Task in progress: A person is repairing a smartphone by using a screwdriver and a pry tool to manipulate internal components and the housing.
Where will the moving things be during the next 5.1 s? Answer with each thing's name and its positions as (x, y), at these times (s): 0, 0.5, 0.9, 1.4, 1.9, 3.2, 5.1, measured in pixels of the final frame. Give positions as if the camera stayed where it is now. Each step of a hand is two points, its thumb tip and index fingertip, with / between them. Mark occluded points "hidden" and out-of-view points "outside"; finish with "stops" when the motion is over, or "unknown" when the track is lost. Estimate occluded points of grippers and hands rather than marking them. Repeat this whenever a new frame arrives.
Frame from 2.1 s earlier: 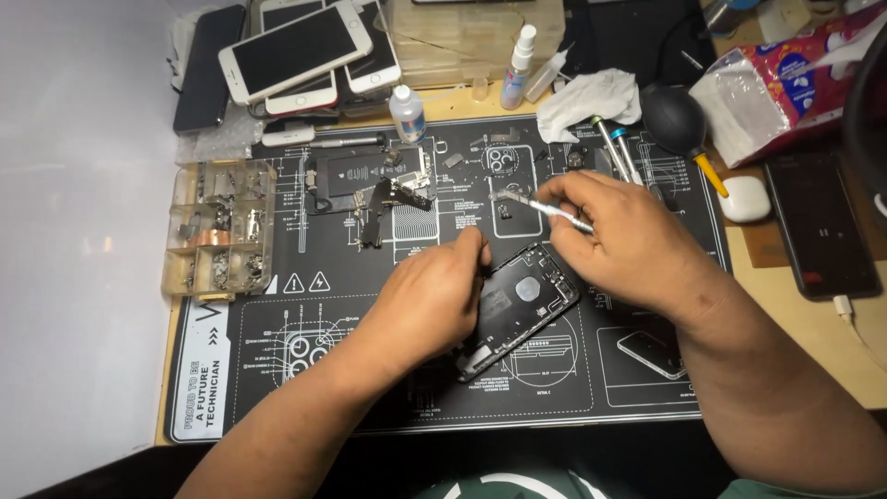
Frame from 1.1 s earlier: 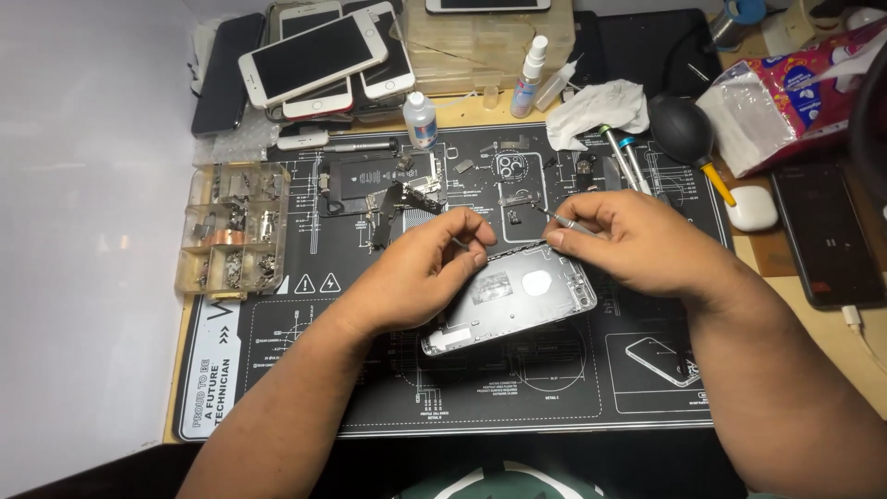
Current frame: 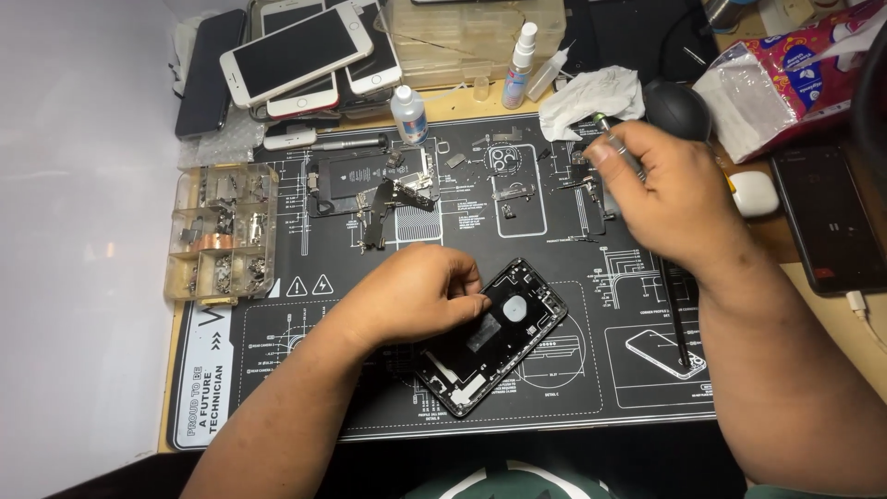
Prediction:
silver screwdriver with red cap: (624, 155) (611, 167) (668, 163) (610, 182) (617, 178) (622, 165) (622, 168)
left hand: (481, 303)/(468, 305) (478, 269)/(457, 271) (364, 154)/(357, 185) (502, 288)/(512, 256) (486, 274)/(497, 231) unknown
right hand: (600, 147)/(603, 165) (584, 174)/(588, 179) (634, 173)/(648, 179) (599, 204)/(605, 182) (606, 195)/(605, 190) (587, 180)/(597, 180) (586, 185)/(597, 183)

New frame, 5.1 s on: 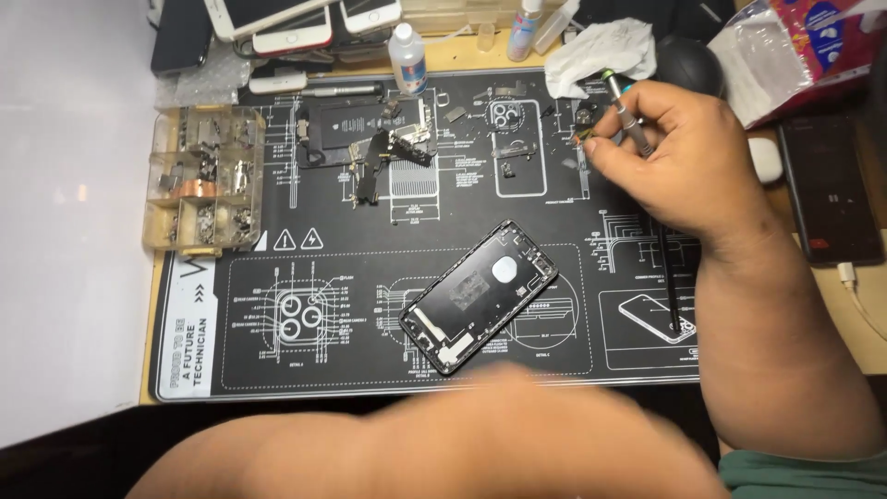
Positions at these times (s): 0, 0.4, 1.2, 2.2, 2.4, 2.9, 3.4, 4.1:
black phone rear housing: (478, 297) (480, 294) (488, 280) stops
silver screwdriver with red cap: (632, 128) (620, 145) (572, 191) (526, 207) stops
small flex cable component: (582, 136) (572, 159) (523, 210) hidden hidden hidden hidden hidden
left hand: (633, 403)/(610, 361) (475, 285)/(449, 272) (458, 254)/(457, 231) (471, 238)/(464, 213) (471, 234)/(465, 214) (472, 235)/(462, 217) (467, 230)/(463, 215) (468, 229)/(464, 216)
right hand: (593, 145)/(605, 143) (572, 174)/(577, 159) (533, 222)/(516, 207) (508, 223)/(504, 217) (507, 220)/(503, 216) (511, 214)/(504, 205) (512, 218)/(490, 210) (513, 214)/(499, 214)

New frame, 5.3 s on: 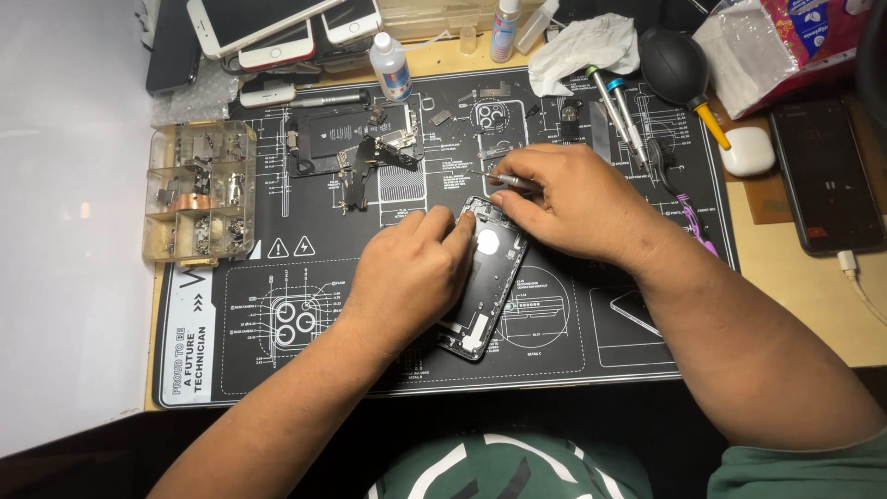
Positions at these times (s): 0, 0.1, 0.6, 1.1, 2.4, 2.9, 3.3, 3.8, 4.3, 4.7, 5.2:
black phone rear housing: (480, 277) (479, 278) (473, 278) (461, 278) stops
silver screwdriver with red cap: (523, 184) (517, 189) (522, 195) (526, 202) (525, 200) (531, 198) (533, 196) (531, 194) (544, 181) (547, 179) (543, 134)
left hand: (461, 241)/(465, 220) (462, 239)/(466, 219) (458, 216)/(456, 202) (456, 217)/(459, 208) (471, 242)/(467, 244) (484, 257)/(489, 242) (487, 241)/(496, 229) (488, 256)/(488, 257) (472, 235)/(493, 222) (483, 246)/(491, 246) (471, 254)/(495, 243)
right hand: (502, 191)/(501, 185) (499, 196)/(500, 191) (511, 202)/(512, 205) (512, 214)/(512, 221) (510, 223)/(509, 219) (520, 214)/(516, 216) (517, 211)/(518, 213) (512, 206)/(522, 211) (526, 195)/(524, 200) (530, 191)/(529, 192) (543, 151)/(520, 128)

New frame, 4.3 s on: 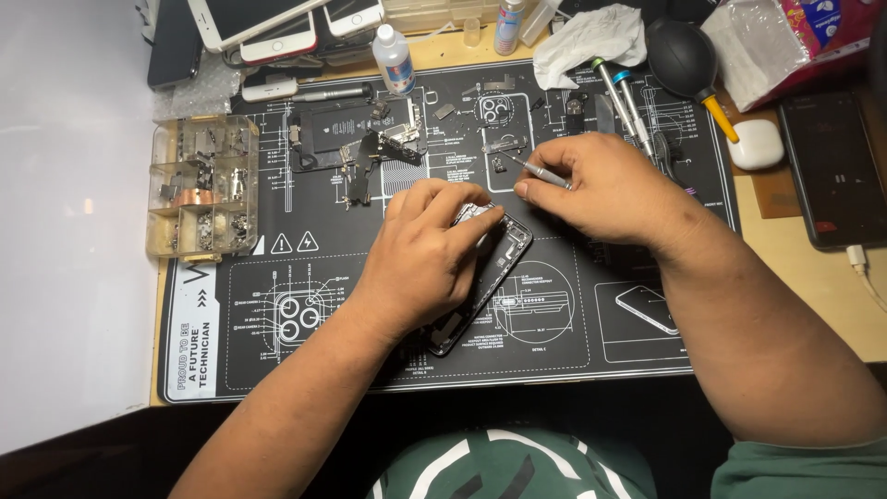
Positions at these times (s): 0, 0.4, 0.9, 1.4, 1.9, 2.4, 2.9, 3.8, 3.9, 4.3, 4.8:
silver screwdriver with red cap: (549, 176) (552, 174) (549, 128) (522, 144) (522, 164) (514, 174) (528, 167) (529, 173) stops
left hand: (477, 231)/(498, 217) (487, 242)/(496, 242) (476, 250)/(500, 239) (434, 215)/(449, 195) (461, 242)/(468, 216) (455, 229)/(457, 227) (459, 229)/(471, 219) (482, 239)/(491, 229) (483, 238)/(490, 231) (487, 240)/(493, 230) (484, 245)/(497, 238)
right hand: (531, 190)/(529, 195) (535, 186)/(534, 187) (549, 145)/(525, 122) (520, 171)/(505, 151) (509, 189)/(498, 203) (497, 193)/(486, 201) (510, 186)/(500, 196) (513, 192)/(512, 208) (514, 194)/(512, 209) (520, 197)/(523, 215) (518, 196)/(519, 213)

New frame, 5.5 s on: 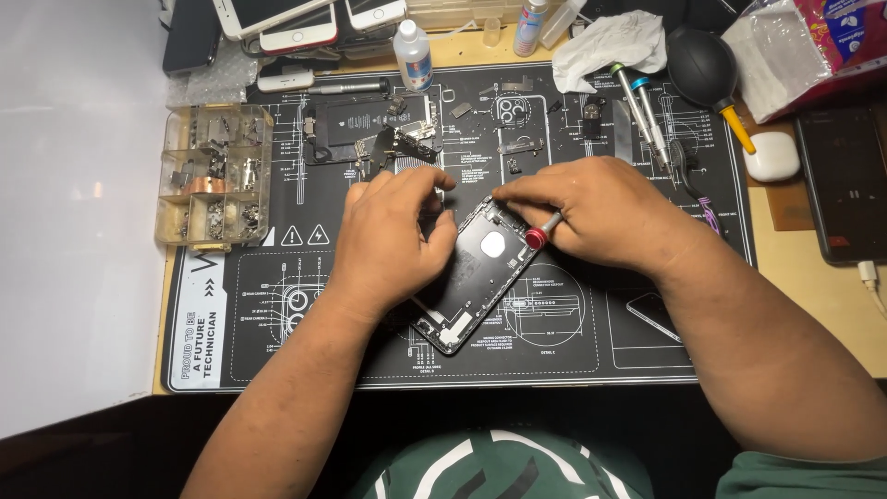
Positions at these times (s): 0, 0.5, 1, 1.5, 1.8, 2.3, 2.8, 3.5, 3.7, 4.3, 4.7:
silver screwdriver with red cap: (552, 223) (536, 236) (525, 253) (523, 249) (522, 251) (522, 254) (527, 203) (510, 156) (509, 158) (527, 167) (526, 168)
left hand: (450, 216)/(452, 191) (462, 226)/(460, 220) (459, 228)/(459, 213) (460, 229)/(459, 211) (460, 227)/(460, 214) (458, 228)/(461, 206) (465, 233)/(468, 187) (417, 191)/(418, 169) (410, 191)/(417, 171) (449, 199)/(446, 191) (447, 195)/(449, 191)
right hand: (521, 201)/(506, 202) (523, 222)/(495, 220) (516, 224)/(491, 214) (514, 222)/(489, 213) (515, 226)/(492, 215) (512, 229)/(493, 220) (529, 209)/(514, 193) (493, 165)/(480, 161) (495, 167)/(482, 164) (506, 177)/(492, 167) (506, 177)/(492, 168)

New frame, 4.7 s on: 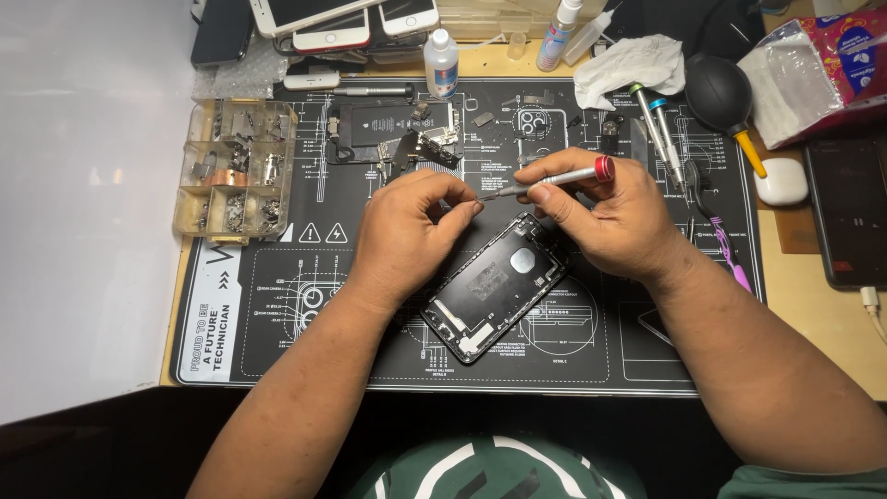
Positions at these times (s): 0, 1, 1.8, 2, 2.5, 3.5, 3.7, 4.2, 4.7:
silver screwdriver with red cap: (554, 180) (625, 225) (567, 286) (563, 274) (562, 271) (555, 270) (550, 259) (560, 267) (559, 269)
left hand: (471, 202)/(474, 199) (490, 244)/(487, 238) (481, 245)/(487, 239) (489, 243)/(491, 235) (494, 240)/(486, 244) (487, 241)/(484, 243) stops
right hand: (534, 188)/(520, 178) (599, 229)/(605, 211) (564, 287)/(566, 284) (567, 282)/(569, 277) (567, 277)/(570, 274) (553, 281)/(560, 273) (566, 263)/(560, 273) (548, 264)/(562, 258) (546, 271)/(561, 263)

